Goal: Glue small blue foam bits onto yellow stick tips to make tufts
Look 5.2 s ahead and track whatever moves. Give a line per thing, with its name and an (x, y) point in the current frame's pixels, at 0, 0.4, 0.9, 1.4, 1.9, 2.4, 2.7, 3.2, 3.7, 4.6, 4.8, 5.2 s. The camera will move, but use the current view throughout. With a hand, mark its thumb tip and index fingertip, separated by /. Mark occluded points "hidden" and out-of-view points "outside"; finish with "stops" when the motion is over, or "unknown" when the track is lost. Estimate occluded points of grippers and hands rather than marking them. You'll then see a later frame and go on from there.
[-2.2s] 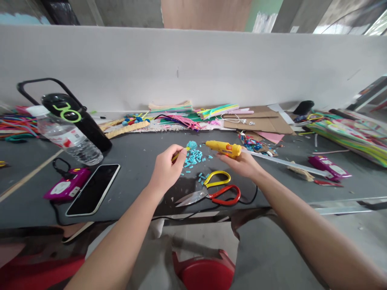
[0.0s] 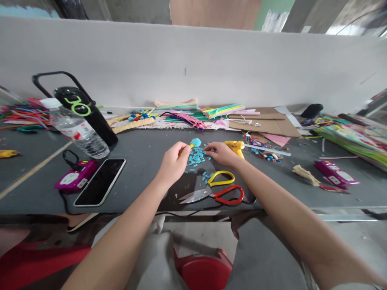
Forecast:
scissors with red and yellow handles: (213, 191) (213, 191) (213, 191) (213, 191) (213, 191) (213, 191) (213, 191) (213, 192) (236, 159) (237, 148) stops
yellow stick with blue tuft: (193, 144) (193, 145) (194, 146) (195, 144) (201, 145) (200, 144) (192, 140) (186, 136) (186, 135) (198, 142) (202, 144) (204, 147)
left hand: (190, 147)/(191, 154) (191, 148)/(190, 156) (191, 148)/(190, 156) (194, 147)/(194, 153) (203, 149)/(200, 156) (205, 149)/(202, 161) (197, 146)/(194, 157) (190, 141)/(190, 152) (190, 142)/(189, 152) (202, 149)/(202, 157) (208, 152)/(208, 160) (209, 154)/(207, 160)
right hand: (207, 153)/(204, 153) (203, 153)/(199, 152) (206, 153)/(205, 153) (206, 152)/(205, 151) (206, 156)/(206, 155) (206, 155)/(207, 156) (217, 178)/(219, 178) (233, 196)/(227, 189) (225, 171)/(237, 173) (215, 153)/(222, 157) stops

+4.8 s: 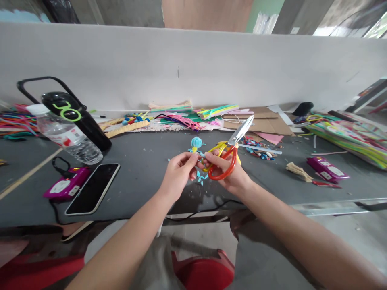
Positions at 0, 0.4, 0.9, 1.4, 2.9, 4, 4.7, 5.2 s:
scissors with red and yellow handles: (229, 149) (228, 148) (223, 155) (220, 167) stops
yellow stick with blue tuft: (195, 146) (197, 148) (184, 140) (178, 137) stops
left hand: (201, 154)/(201, 162) (202, 156)/(202, 162) (189, 146)/(188, 153) (184, 144)/(181, 154) stops
right hand: (207, 154)/(214, 158) (206, 157)/(215, 158) (211, 161)/(223, 166) (214, 177)/(232, 177) (218, 177)/(231, 177) (217, 177)/(232, 177) (217, 177)/(231, 177) (222, 176)/(232, 176)

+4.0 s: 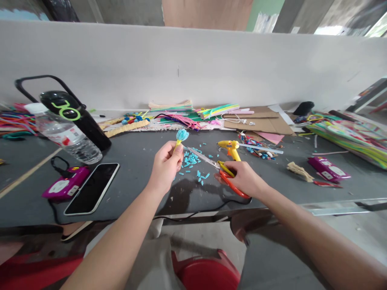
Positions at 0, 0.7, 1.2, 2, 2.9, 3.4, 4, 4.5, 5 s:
right hand: (217, 177)/(232, 177) (217, 177)/(232, 177) (222, 176)/(233, 176) (219, 174)/(232, 174) (220, 174)/(231, 175) (218, 172)/(233, 172) (221, 174)/(232, 175) (218, 173)/(232, 174) (225, 174)/(233, 173)

